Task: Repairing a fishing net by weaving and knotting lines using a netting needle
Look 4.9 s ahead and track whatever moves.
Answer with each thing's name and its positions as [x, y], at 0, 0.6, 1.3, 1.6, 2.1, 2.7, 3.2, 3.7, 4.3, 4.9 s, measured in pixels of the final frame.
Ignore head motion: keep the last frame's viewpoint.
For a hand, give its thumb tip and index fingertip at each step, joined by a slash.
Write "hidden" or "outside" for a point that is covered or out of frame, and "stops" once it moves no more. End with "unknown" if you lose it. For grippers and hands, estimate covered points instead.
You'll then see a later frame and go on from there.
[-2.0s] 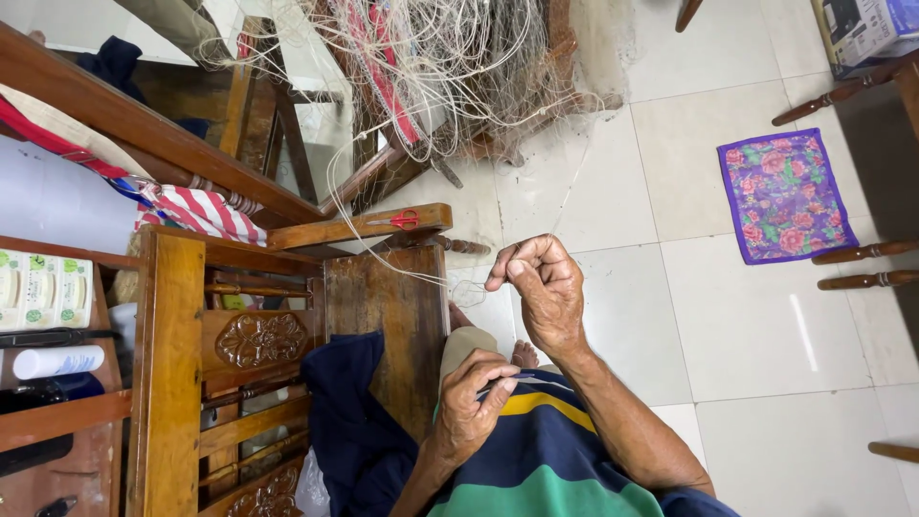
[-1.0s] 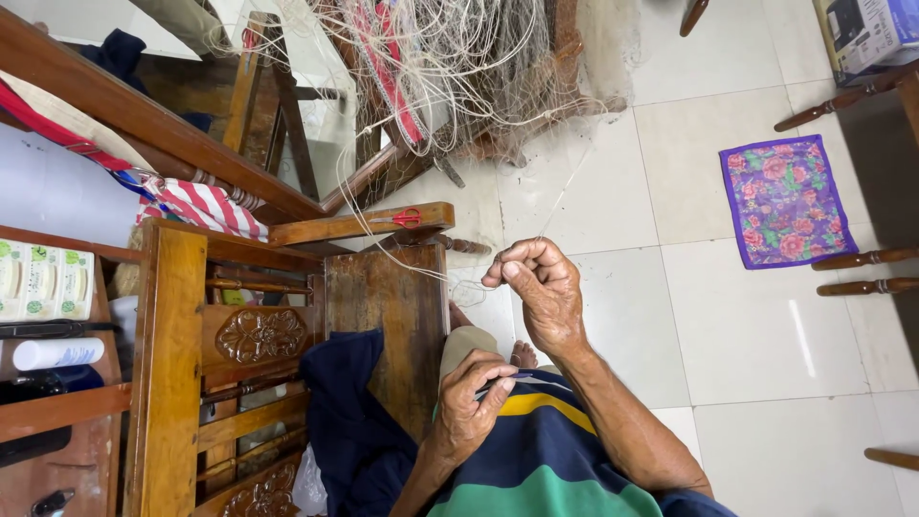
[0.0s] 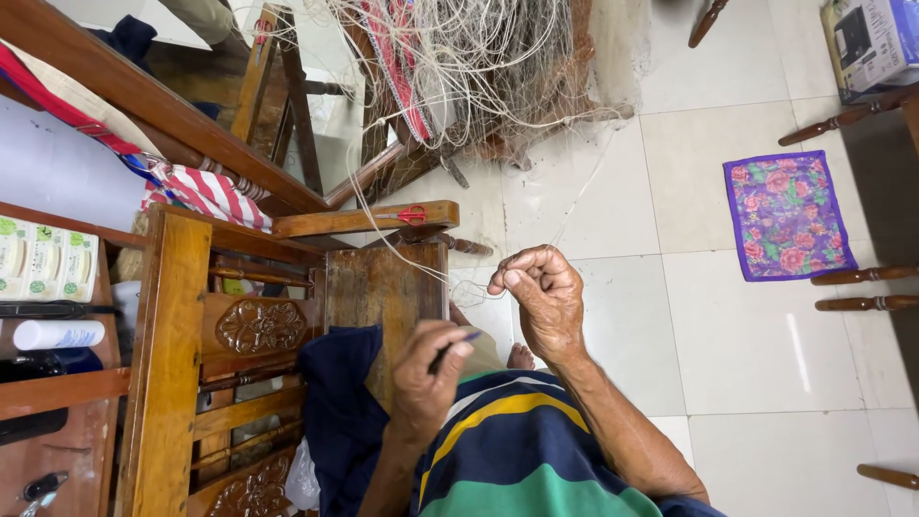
blue netting needle: [451, 346] [467, 282] [540, 265] [546, 263] [508, 258] [526, 270] [539, 284] [558, 299] [515, 353] [467, 327]
white fishing net line: [468, 290] [489, 298] [525, 298] [527, 295] [523, 296] [520, 304] [519, 308] [534, 315] [497, 296] [484, 293]
left hand: [468, 346]/[464, 332] [468, 279]/[473, 276] [521, 242]/[516, 264] [522, 244]/[526, 254] [508, 248]/[523, 249] [519, 265]/[536, 265] [527, 274]/[542, 275] [553, 313]/[553, 285] [522, 355]/[524, 361] [443, 332]/[459, 316]
right hand: [507, 276]/[513, 269] [523, 281]/[531, 275] [544, 281]/[553, 280] [551, 282]/[559, 279] [554, 284]/[561, 283] [555, 297]/[554, 291] [552, 300]/[550, 293] [543, 298]/[546, 293] [531, 299]/[538, 295] [533, 295]/[542, 292]

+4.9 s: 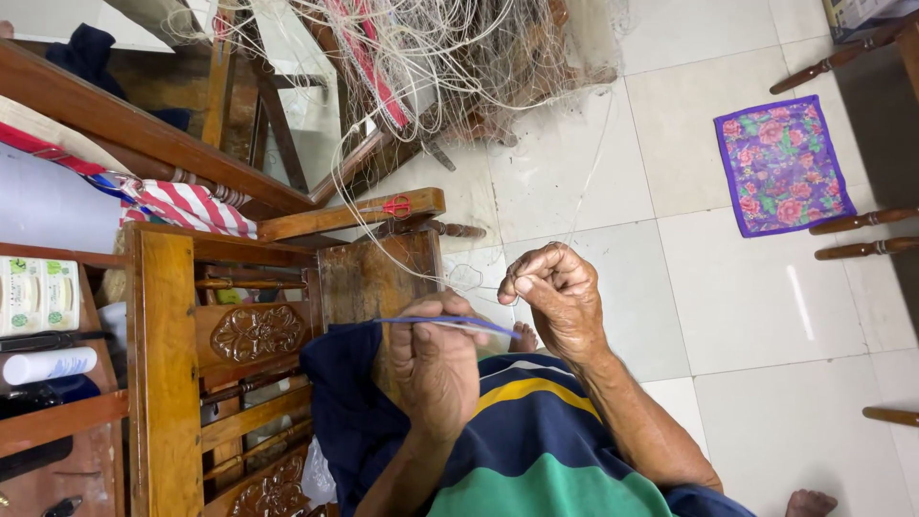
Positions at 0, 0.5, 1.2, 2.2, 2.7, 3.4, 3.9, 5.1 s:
blue netting needle: [448, 322] [401, 312] [510, 318] [433, 305] [477, 343] [499, 297] [501, 301] [498, 289]
left hand: [424, 330]/[439, 312] [382, 324]/[389, 304] [488, 307]/[511, 303] [410, 327]/[424, 319] [463, 347]/[485, 338] [497, 303]/[498, 293] [493, 302]/[498, 295] [484, 298]/[498, 279]
right hand: [517, 280]/[526, 277] [526, 280]/[535, 276] [566, 289]/[571, 283] [554, 281]/[561, 275] [548, 280]/[551, 268] [546, 278]/[549, 269] [544, 280]/[546, 271] [531, 287]/[537, 280]

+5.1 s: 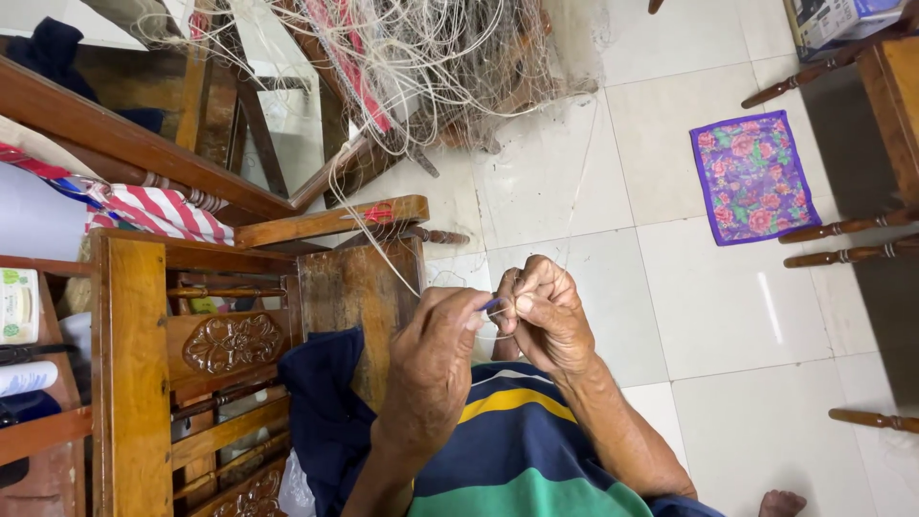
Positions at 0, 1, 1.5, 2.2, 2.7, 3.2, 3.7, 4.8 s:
blue netting needle: [485, 306] [466, 311] [486, 367] [431, 383] [342, 458] [341, 416] [330, 357] hidden
left hand: [472, 316]/[485, 296] [469, 314]/[467, 295] [479, 433]/[491, 432] [400, 471]/[407, 454] [344, 457]/[359, 438] [335, 429]/[341, 393] [331, 371]/[330, 332] [416, 375]/[439, 385]
right hand: [518, 302]/[524, 295] [507, 301]/[516, 297] [510, 301]/[517, 296] [508, 300]/[518, 295] [511, 295]/[520, 291] [501, 293]/[512, 294] [504, 295]/[516, 298] [509, 281]/[522, 278]

